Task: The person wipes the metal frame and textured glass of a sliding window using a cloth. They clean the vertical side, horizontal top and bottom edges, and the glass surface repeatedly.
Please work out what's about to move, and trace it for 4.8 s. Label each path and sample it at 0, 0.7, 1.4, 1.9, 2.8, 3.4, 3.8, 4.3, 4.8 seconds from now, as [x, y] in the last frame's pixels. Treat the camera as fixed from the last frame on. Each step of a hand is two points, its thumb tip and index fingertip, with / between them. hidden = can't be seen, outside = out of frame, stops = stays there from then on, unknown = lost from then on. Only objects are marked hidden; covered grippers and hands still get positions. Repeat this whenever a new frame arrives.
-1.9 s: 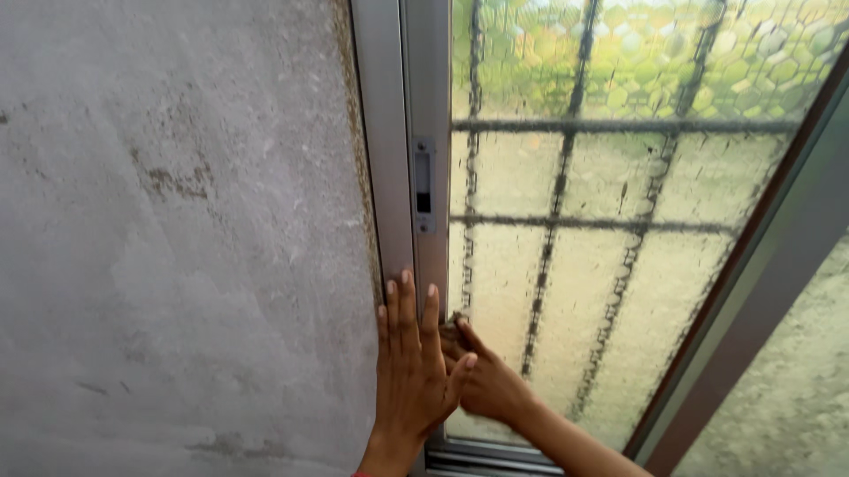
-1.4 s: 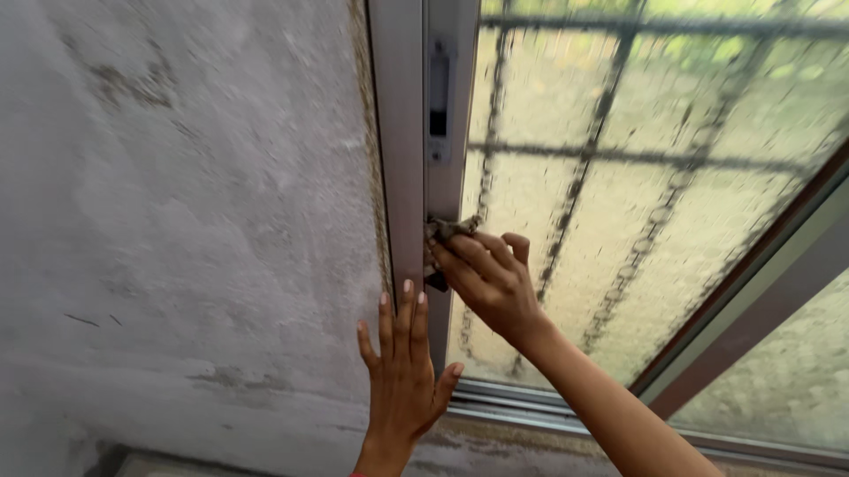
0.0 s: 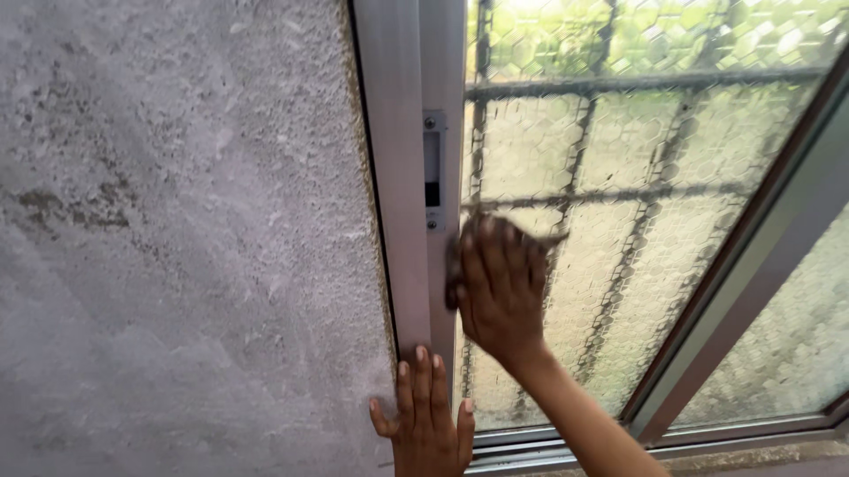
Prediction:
small grey-brown cloth: [494, 249] [578, 197] [654, 249] [513, 369] [621, 367] [406, 275] [411, 317] [422, 411] [417, 371]
left hand: [464, 401]/[433, 361] [485, 369]/[469, 323] [481, 356]/[468, 321] [487, 354]/[465, 314] [490, 417]/[462, 379] [422, 423]/[392, 395] [403, 437]/[387, 419] [400, 458]/[402, 442] [407, 464]/[410, 447]
right hand: [462, 285]/[471, 241] [532, 232]/[558, 183] [626, 270]/[679, 218] [487, 410]/[476, 375] [594, 393]/[611, 357] [404, 288]/[428, 235] [401, 323]/[404, 298] [411, 414]/[420, 397] [405, 367]/[415, 347]

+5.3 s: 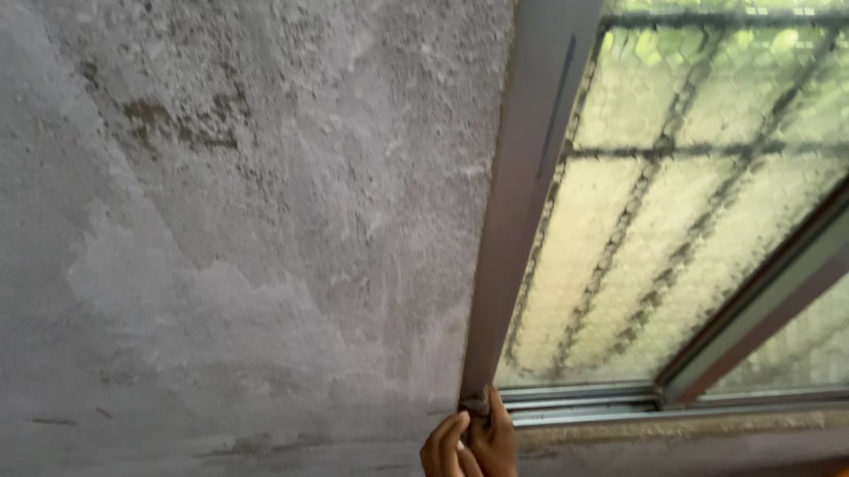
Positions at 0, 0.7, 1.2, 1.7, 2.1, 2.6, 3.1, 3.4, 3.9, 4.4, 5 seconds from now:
small grey-brown cloth: [478, 404] [482, 381] [478, 425] [674, 256] [540, 307] [555, 308] [698, 316] [688, 286] [527, 276] [689, 259] [624, 371]
left hand: [454, 436]/[464, 419] [455, 459]/[459, 427] [454, 451]/[459, 423] [465, 439]/[470, 416] [481, 419]/[487, 400] [526, 357]/[527, 328] [534, 300]/[541, 272] [539, 308]/[536, 279] [563, 341]/[531, 293] [554, 314]/[549, 277] [564, 316]/[569, 279]
right hand: [475, 408]/[481, 383] [475, 378]/[476, 367] [472, 425]/[476, 406] [647, 247]/[692, 235] [513, 332]/[539, 290] [524, 333]/[529, 296] [666, 321]/[706, 294] [659, 293]/[707, 262] [503, 320]/[497, 284] [650, 275]/[684, 238] [602, 368]/[646, 363]

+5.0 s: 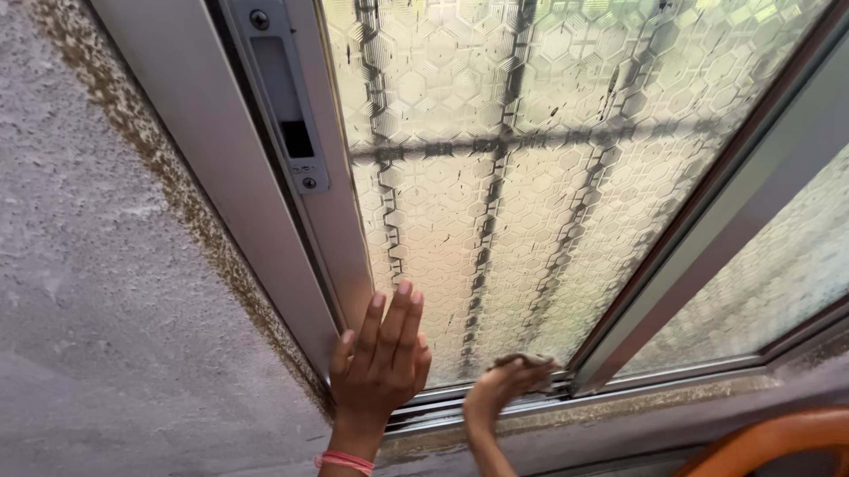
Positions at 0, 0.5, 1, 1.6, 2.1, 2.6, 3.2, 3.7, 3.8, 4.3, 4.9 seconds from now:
small grey-brown cloth: [524, 367] [466, 318] [458, 381] [396, 356] [442, 397] [536, 385] [414, 408] [537, 390] [512, 398] [411, 416] [525, 398]
left hand: [417, 335]/[417, 294] [414, 342]/[419, 298] [368, 441]/[366, 409] [352, 444]/[345, 410] [405, 444]/[399, 412] [419, 443]/[420, 423] [390, 451]/[393, 436] [390, 463]/[394, 439] [385, 468]/[390, 446] outside/[376, 462] [386, 472]/[394, 456]
right hand: [503, 365]/[546, 357] [425, 337]/[455, 306] [433, 390]/[473, 364] [370, 375]/[362, 374] [438, 419]/[428, 406] [539, 393]/[533, 379] [420, 425]/[413, 408] [543, 398]/[538, 388] [514, 405]/[508, 398] [412, 426]/[403, 421] [515, 410]/[506, 407]

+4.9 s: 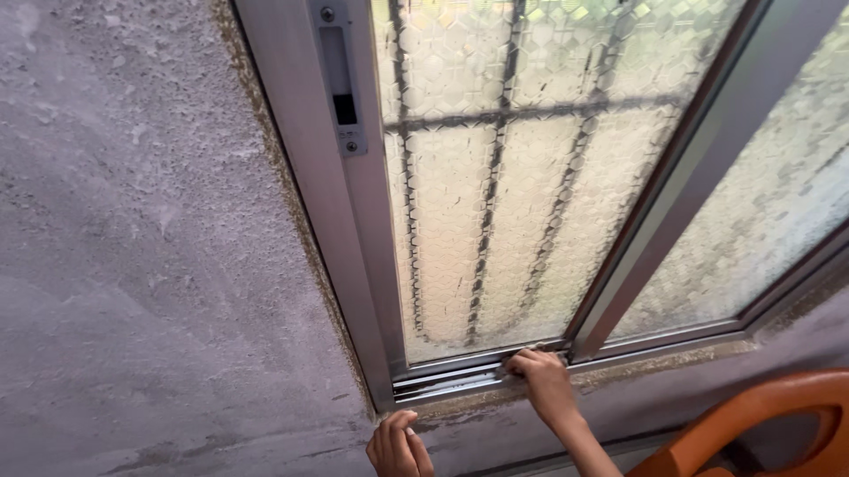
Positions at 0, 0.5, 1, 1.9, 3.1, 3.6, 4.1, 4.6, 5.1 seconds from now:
small grey-brown cloth: [528, 359] [426, 380] [558, 351] [430, 370] [455, 345] [542, 347] [470, 273] [444, 319] [549, 313]
left hand: [406, 432]/[412, 418] [402, 443]/[402, 422] [445, 426]/[437, 400] [423, 407]/[425, 397] [424, 401]/[426, 399] [427, 398]/[424, 399] [426, 401]/[423, 401] [428, 380]/[425, 376] [430, 350]/[430, 339]
right hand: [520, 371]/[511, 368] [425, 392]/[419, 387] [574, 357]/[565, 349] [426, 385]/[418, 375] [434, 353]/[423, 346] [550, 349]/[545, 334] [447, 277]/[443, 250] [435, 336]/[412, 320] [536, 316]/[573, 290]

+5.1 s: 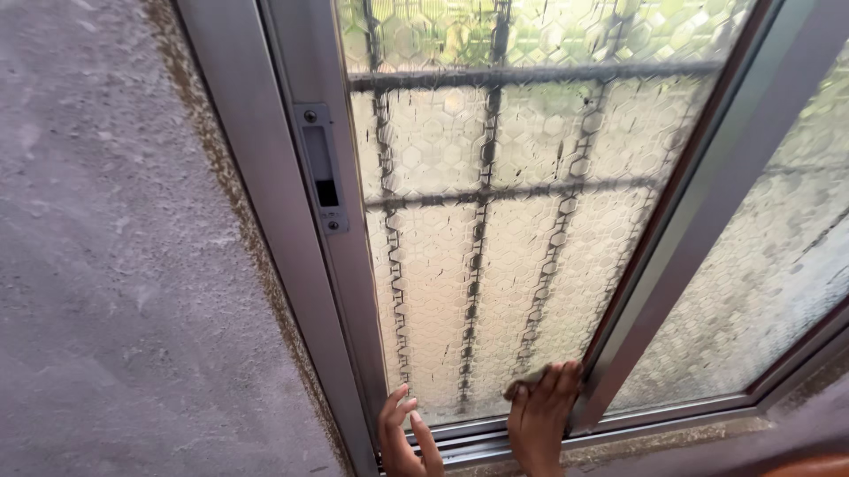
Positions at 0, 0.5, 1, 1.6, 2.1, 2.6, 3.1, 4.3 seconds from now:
small grey-brown cloth: [537, 382] [527, 270] [422, 375] [399, 335] [412, 309] [569, 329] [606, 154] [669, 94]
left hand: [412, 416]/[413, 403] [387, 419]/[389, 396] [376, 424]/[381, 411] [370, 429]/[373, 418] [398, 395]/[394, 365] [390, 337]/[384, 305] [392, 344]/[380, 311] [395, 158]/[341, 66]
right hand: [524, 384]/[561, 359] [510, 272]/[558, 245] [408, 394]/[389, 368] [359, 367]/[355, 331] [376, 333]/[368, 297] [547, 336]/[598, 308] [572, 166]/[645, 104] [635, 121]/[719, 44]

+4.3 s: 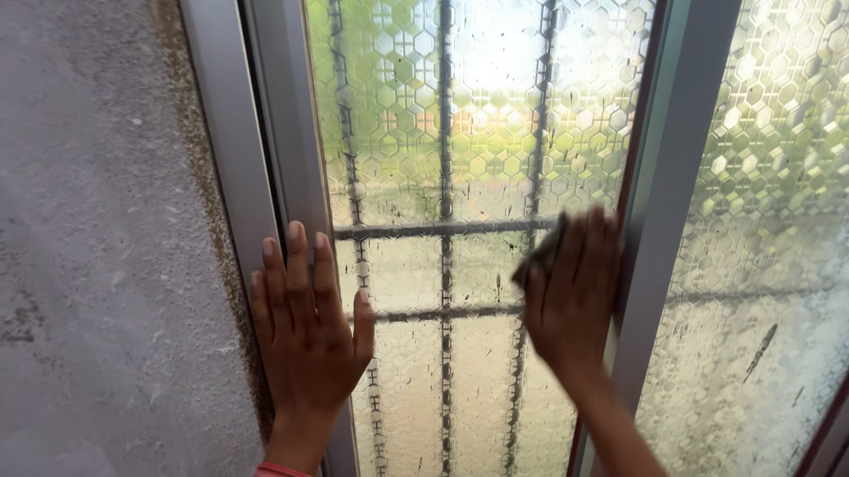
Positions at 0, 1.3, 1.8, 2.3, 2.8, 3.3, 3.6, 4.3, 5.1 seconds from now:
small grey-brown cloth: [554, 248] [371, 286] [529, 5] outside outside outside outside outside outside
left hand: [356, 293]/[318, 240] [329, 311]/[282, 249] [342, 301]/[304, 243] [336, 28]/outside outside outside outside outside outside
right hand: [536, 265]/[578, 218] [324, 334]/[303, 281] [479, 37]/[484, 25] outside outside outside outside outside outside

